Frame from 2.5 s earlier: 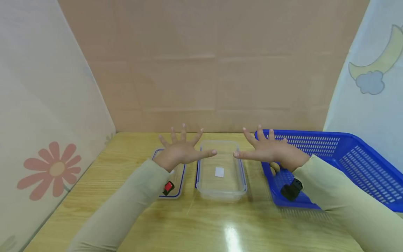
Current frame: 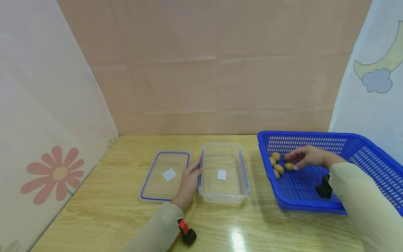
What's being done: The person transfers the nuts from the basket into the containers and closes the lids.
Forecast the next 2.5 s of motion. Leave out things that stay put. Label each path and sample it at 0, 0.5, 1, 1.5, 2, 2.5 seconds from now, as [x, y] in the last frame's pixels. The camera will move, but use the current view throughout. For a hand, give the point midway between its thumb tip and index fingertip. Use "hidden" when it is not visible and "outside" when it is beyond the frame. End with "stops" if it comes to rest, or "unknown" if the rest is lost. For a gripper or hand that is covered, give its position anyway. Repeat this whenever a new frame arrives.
brown walnut: [289, 167] [289, 166] [289, 167] [289, 167] [290, 162] [289, 150]
right hand: [295, 165] [294, 166] [294, 168] [295, 170] [296, 164] [295, 150]

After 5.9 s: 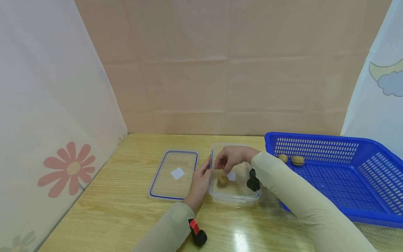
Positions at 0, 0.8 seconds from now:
right hand: [223, 173] [230, 154]

